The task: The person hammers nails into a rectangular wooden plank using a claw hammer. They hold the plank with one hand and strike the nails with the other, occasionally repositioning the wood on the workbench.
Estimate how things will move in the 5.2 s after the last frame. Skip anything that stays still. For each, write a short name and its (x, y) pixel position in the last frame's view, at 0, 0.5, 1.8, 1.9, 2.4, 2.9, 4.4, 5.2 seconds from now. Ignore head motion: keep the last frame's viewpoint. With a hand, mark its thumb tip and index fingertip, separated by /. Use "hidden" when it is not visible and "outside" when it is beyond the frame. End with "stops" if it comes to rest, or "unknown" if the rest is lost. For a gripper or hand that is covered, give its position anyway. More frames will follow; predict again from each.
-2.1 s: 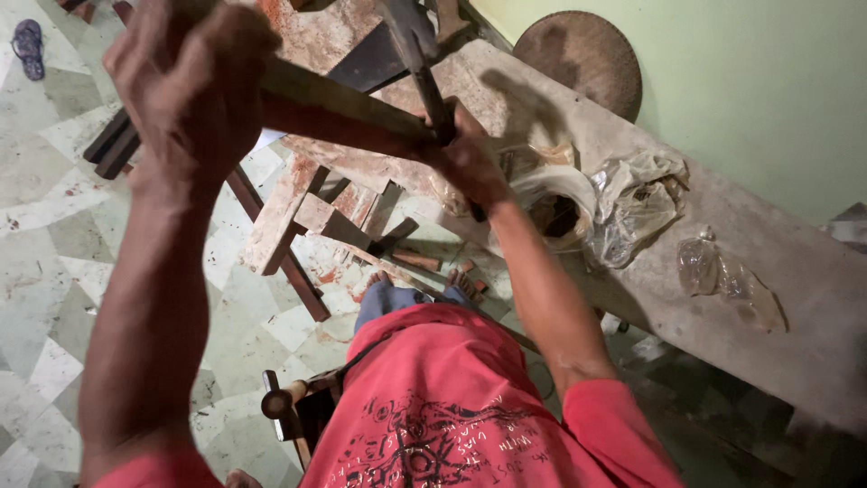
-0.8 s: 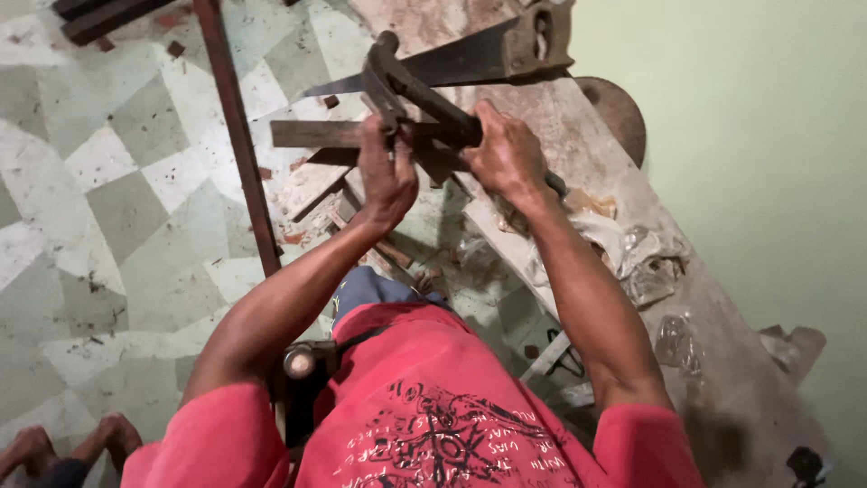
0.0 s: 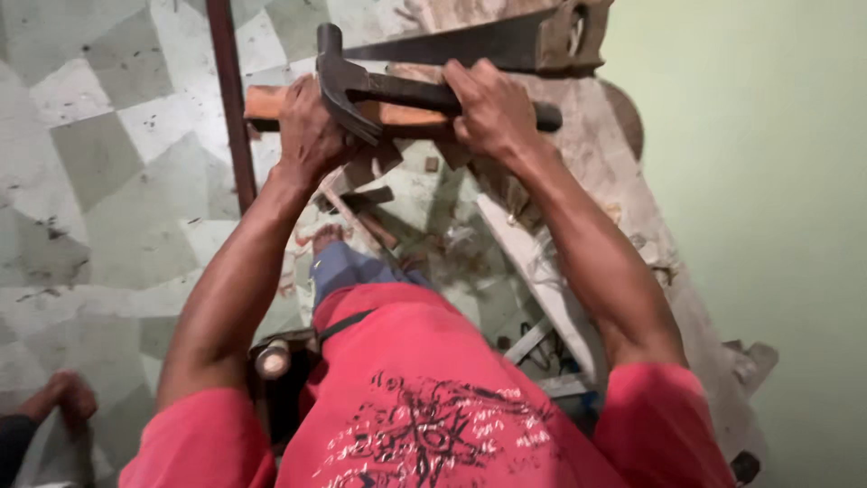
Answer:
claw hammer: (400, 91) (460, 140) (492, 134) (510, 141) (592, 186) (578, 207) (534, 182) (513, 178)
rectangular wooden plank: (359, 114) (361, 129) (359, 146) (360, 145) (362, 145) (365, 143) (343, 142) (339, 139)
left hand: (369, 115)/(343, 101) (355, 58)/(342, 88) (472, 159)/(468, 156) (471, 158)/(465, 155) (473, 162)/(468, 152) (472, 167)/(475, 157) (466, 160)/(464, 161) (456, 169)/(463, 172)
right hand: (463, 114)/(454, 77) (482, 178)/(498, 148) (491, 188)/(513, 165) (505, 188)/(526, 168) (592, 235)/(596, 222) (584, 263)/(588, 242) (584, 246)/(566, 190) (569, 246)/(545, 183)

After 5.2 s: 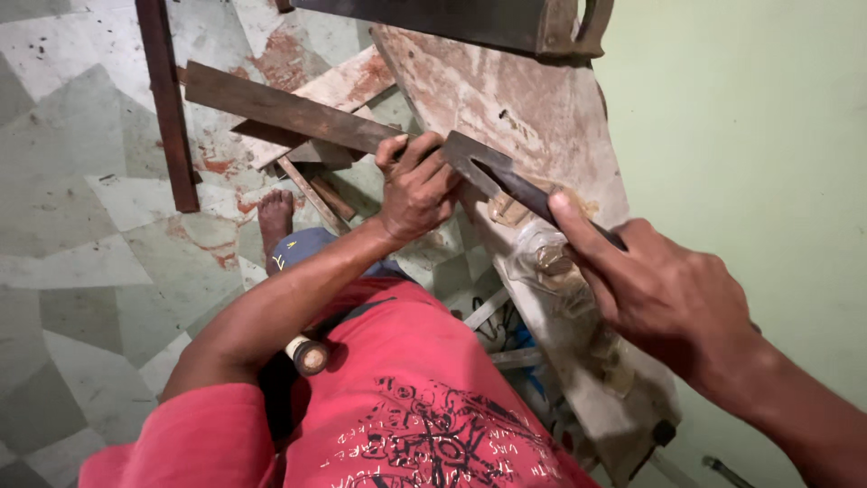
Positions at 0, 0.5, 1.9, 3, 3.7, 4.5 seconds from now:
claw hammer: (522, 190) (522, 202) (546, 205) (519, 199) (528, 210) (587, 233)
rectangular wooden plank: (312, 118) (318, 117) (349, 90) (341, 82) (353, 88) (390, 126)
left hand: (451, 167)/(456, 169) (454, 177)/(448, 185) (477, 180)/(472, 178) (456, 178)/(464, 186) (467, 190)/(462, 192) (322, 132)/(297, 68)
right hand: (576, 271)/(557, 200) (582, 270)/(562, 221) (582, 278)/(581, 220) (565, 274)/(553, 206) (574, 276)/(556, 214) (590, 294)/(608, 255)

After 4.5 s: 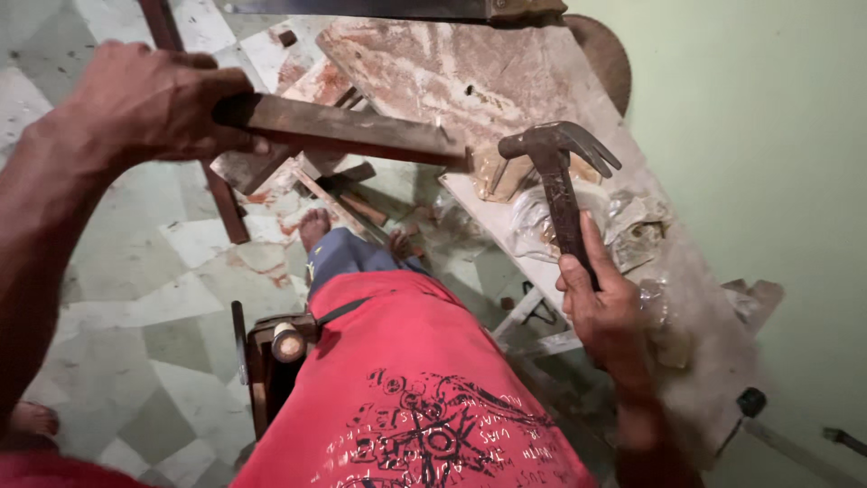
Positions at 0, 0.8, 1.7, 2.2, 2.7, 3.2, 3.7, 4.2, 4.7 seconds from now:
claw hammer: (559, 197) (518, 197) (496, 187) (416, 156) (409, 152) (420, 156) (420, 161) (410, 168) (410, 176)
rectangular wooden plank: (339, 130) (294, 91) (175, 153) (153, 211) (158, 214) (170, 213) (172, 220) (161, 228) (161, 231)
left hand: (268, 150)/(241, 97) (132, 60)/outside outside outside outside outside outside outside outside
right hand: (571, 260)/(589, 216) (519, 238)/(532, 197) (506, 246)/(515, 203) (438, 204)/(434, 155) (428, 192)/(433, 145) (435, 196)/(437, 150) (440, 232)/(448, 178) (442, 239)/(447, 184) (444, 246)/(444, 188)

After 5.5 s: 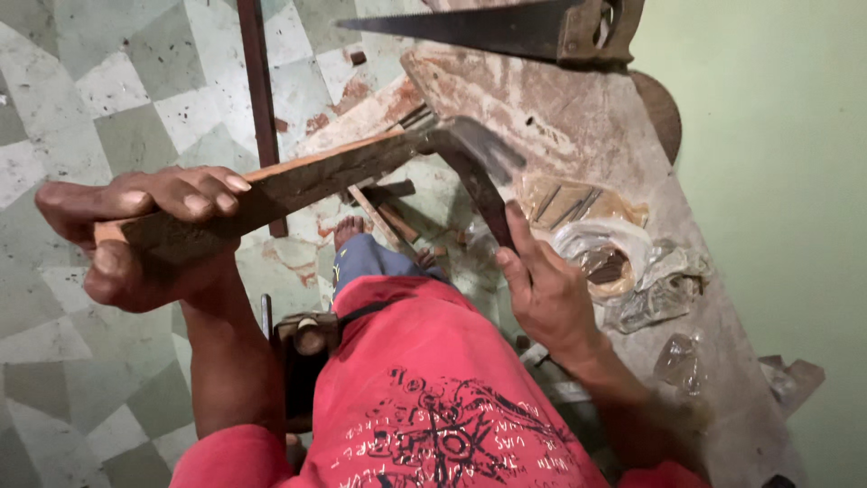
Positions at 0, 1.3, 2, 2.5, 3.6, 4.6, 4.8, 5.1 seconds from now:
claw hammer: (481, 187) (530, 158) (453, 189) (485, 190) (455, 174) (469, 119) (440, 112) (445, 115)
rectangular wooden plank: (271, 192) (241, 165) (245, 166) (233, 167) stops
left hand: (110, 243)/(133, 211) (68, 182)/(94, 156) (102, 168)/(118, 146) (108, 168)/(123, 138) (108, 179)/(125, 148) (22, 192)/(62, 166) (25, 187)/(63, 156) (33, 196)/(70, 157)
right hand: (502, 257)/(512, 210) (525, 245)/(553, 206) (490, 249)/(490, 216) (501, 254)/(508, 229) (488, 237)/(485, 200) (439, 178)/(428, 157) (413, 155)/(422, 144) (414, 166)/(423, 152)

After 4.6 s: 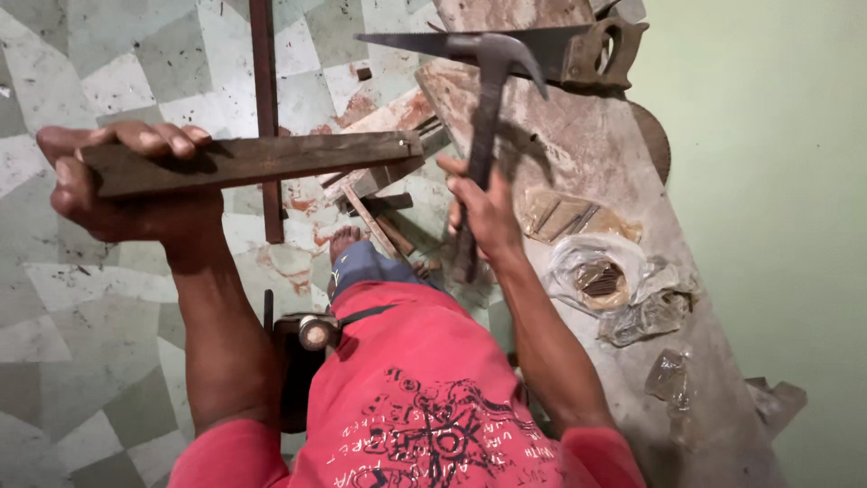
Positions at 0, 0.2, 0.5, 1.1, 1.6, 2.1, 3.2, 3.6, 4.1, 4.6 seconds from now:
claw hammer: (484, 129) (455, 121) (459, 125) (461, 153) (552, 215) (492, 186) (468, 121) (532, 214) (495, 204) (480, 181)
left hand: (67, 165)/(107, 144) (69, 162)/(109, 135) (79, 170)/(119, 136) (126, 141)/(141, 128) (187, 132)/(198, 116) (183, 152)/(196, 126) (91, 147)/(120, 126) (132, 142)/(151, 116) (150, 134)/(165, 114) (134, 123)/(146, 108)
right hand: (453, 182)/(443, 163) (427, 161)/(436, 151) (427, 171)/(436, 159) (455, 209)/(467, 205) (518, 268)/(525, 264) (501, 242)/(513, 219) (426, 157)/(436, 159) (492, 261)/(510, 227) (468, 245)/(486, 232) (464, 230)/(478, 231)

